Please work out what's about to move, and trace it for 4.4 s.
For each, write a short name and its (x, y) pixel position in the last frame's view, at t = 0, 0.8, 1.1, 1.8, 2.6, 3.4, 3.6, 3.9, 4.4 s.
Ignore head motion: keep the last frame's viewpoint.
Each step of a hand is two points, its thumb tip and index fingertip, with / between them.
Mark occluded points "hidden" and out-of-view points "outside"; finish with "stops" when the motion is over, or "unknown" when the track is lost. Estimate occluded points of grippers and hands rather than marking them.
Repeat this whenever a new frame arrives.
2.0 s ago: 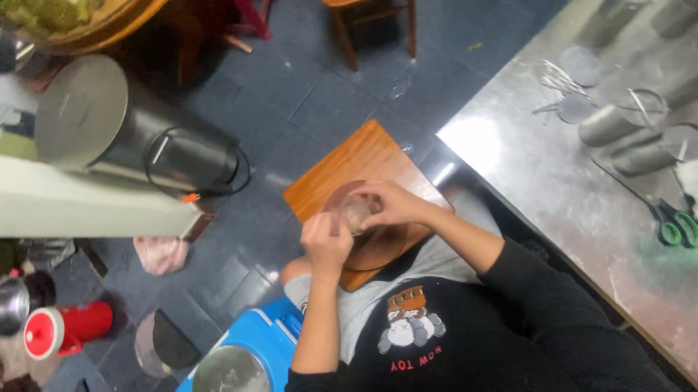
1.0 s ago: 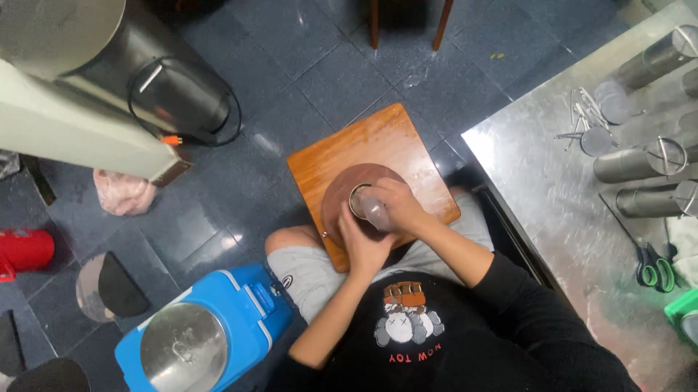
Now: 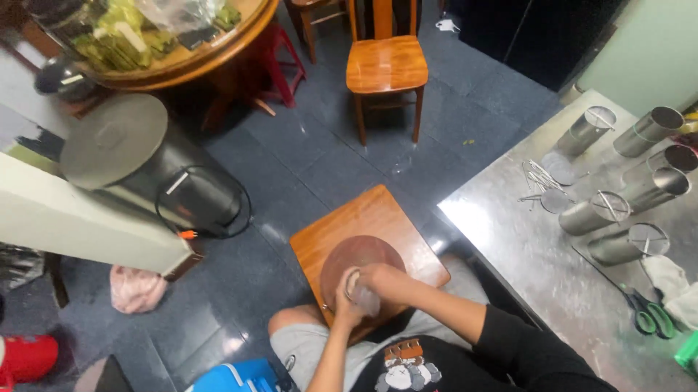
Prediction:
clear plastic bag: (365, 296) (355, 294) (358, 278) (358, 278) (358, 307) (362, 300) (360, 297) (365, 288) (353, 279)
left hand: (376, 294)/(360, 266) (370, 308)/(341, 274) (370, 298)/(351, 278) (379, 292)/(343, 264) (369, 285)/(359, 260) (372, 303)/(358, 263) (369, 298)/(355, 256) (370, 308)/(357, 267) (354, 283)/(358, 278)
right hand: (364, 284)/(358, 287) (363, 289)/(355, 291) (375, 275)/(366, 256) (399, 283)/(380, 246) (350, 280)/(347, 280) (347, 278)/(350, 277) (342, 277)/(345, 273) (355, 283)/(361, 280) (347, 278)/(343, 275)

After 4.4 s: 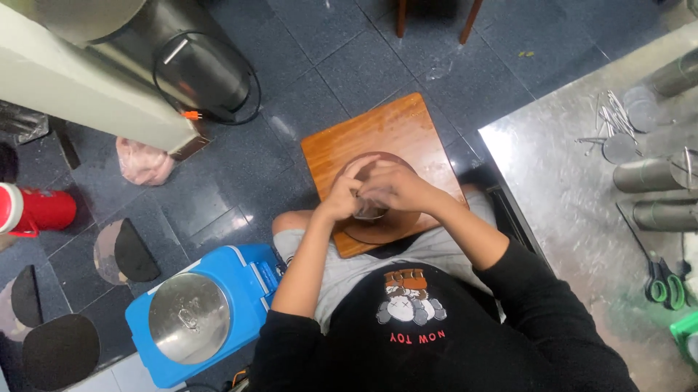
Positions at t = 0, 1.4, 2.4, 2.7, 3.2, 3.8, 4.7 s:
clear plastic bag: (370, 199) (380, 193) (376, 216) (378, 218) (373, 228) (376, 224) (378, 212)
left hand: (369, 202)/(375, 198) (378, 206)/(369, 181) (386, 212)/(369, 176) (386, 216)/(370, 176) (377, 203)/(371, 184) (381, 223)/(376, 188) (382, 204)/(376, 181)
right hand: (365, 198)/(361, 194) (375, 201)/(375, 194) (380, 199)/(379, 201) (381, 201)/(377, 201) (375, 204)/(370, 206) (377, 203)/(374, 206) (381, 200)/(375, 198)

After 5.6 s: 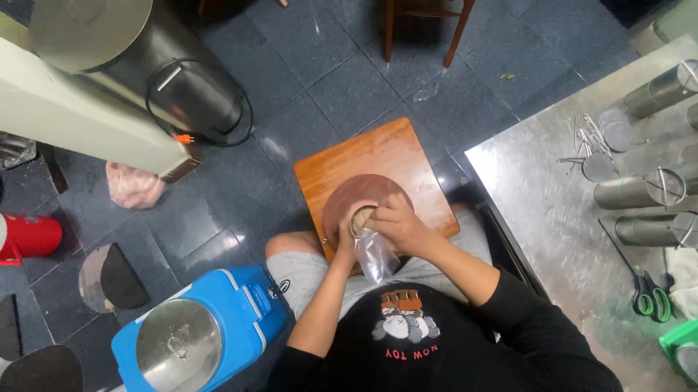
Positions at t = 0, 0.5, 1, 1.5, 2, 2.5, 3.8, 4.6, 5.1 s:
steel cylindrical mold filled with meat: (364, 221) (368, 221) (376, 225) (376, 225) (376, 225) (376, 225) (370, 221) (373, 221) (379, 218)
clear plastic bag: (374, 253) (379, 229) (374, 206) (379, 191) (376, 206) (377, 202) (377, 222) (376, 218) (380, 218)
left hand: (379, 223)/(372, 204) (381, 252)/(367, 199) (379, 224)/(379, 219) (376, 218)/(368, 205) (377, 221)/(376, 218) (377, 220)/(374, 219) (362, 218)/(366, 224) (364, 211)/(368, 217) (364, 213)/(375, 215)
right hand: (373, 229)/(366, 228) (376, 217)/(371, 219) (374, 190)/(372, 182) (282, 230)/(195, 219) (395, 221)/(406, 208) (402, 143)/(395, 144) (372, 256)/(364, 198) (369, 245)/(365, 210) (379, 247)/(367, 193)

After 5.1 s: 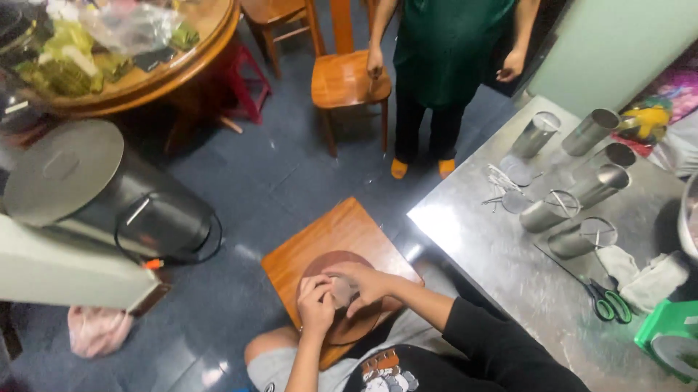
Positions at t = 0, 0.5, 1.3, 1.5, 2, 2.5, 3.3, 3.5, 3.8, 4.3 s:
steel cylindrical mold filled with meat: (342, 292) (341, 298) (344, 292) (340, 286) (331, 273) (341, 290) stops
clear plastic bag: (341, 291) (351, 291) (346, 295) (349, 296) (341, 280) (337, 278) (337, 276) (339, 277) (338, 280) (327, 275)
left hand: (326, 290)/(336, 289) (330, 290)/(342, 286) (334, 289)/(342, 287) (329, 288)/(336, 288) (324, 278)/(330, 279) (336, 282)/(335, 283) stops
right hand: (346, 319)/(325, 271) (305, 239)/(252, 245) (339, 324)/(330, 277) (337, 308)/(332, 268) (318, 304)/(321, 260) (343, 303)/(338, 253) (338, 256)/(335, 260) (369, 224)/(363, 229) (319, 302)/(342, 287) (321, 253)/(321, 257)

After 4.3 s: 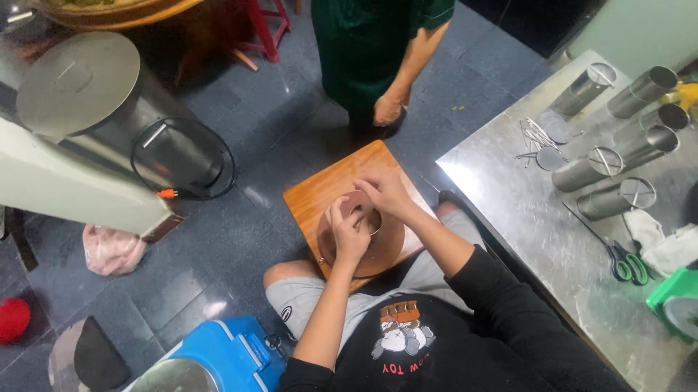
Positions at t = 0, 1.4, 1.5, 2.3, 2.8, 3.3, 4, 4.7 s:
clear plastic bag: (359, 206) (377, 200) (377, 200) (371, 210) (379, 199) (371, 196) stops
green and black scissors: (614, 249) (615, 241) (613, 246) (489, 250) (416, 204) (408, 195) stops
right hand: (355, 182)/(354, 186) (602, 259)/(598, 247) (611, 267)/(613, 256) (502, 274)/(491, 246) (427, 235)/(415, 202) (417, 221)/(404, 199) (413, 221)/(398, 200) (414, 226)/(400, 207)

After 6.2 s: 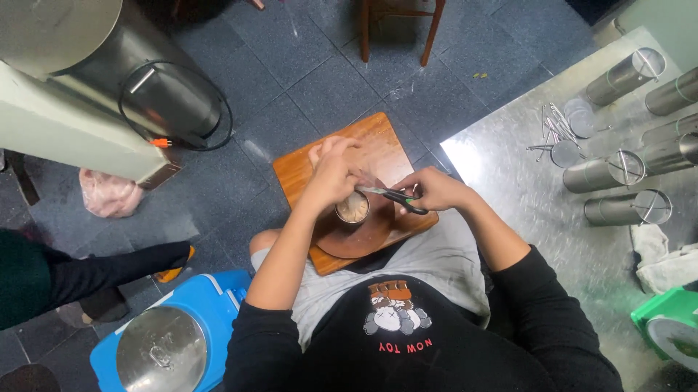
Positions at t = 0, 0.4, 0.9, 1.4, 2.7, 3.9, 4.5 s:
clear plastic bag: (363, 180) (352, 205) (352, 205) (352, 205) (353, 204) (345, 208) (343, 211)
green and black scissors: (393, 195) (454, 184) (565, 262) (575, 262) stops
left hand: (364, 182)/(367, 182) (366, 160)/(369, 158) (514, 216)/(496, 195) (384, 267)/(387, 261) (363, 221)/(344, 190) stops
right hand: (399, 219)/(392, 194) (455, 200)/(451, 179) (566, 283)/(582, 272) (463, 234)/(478, 218) (359, 206)/(358, 204) (352, 202)/(351, 208) (353, 199)/(355, 203)

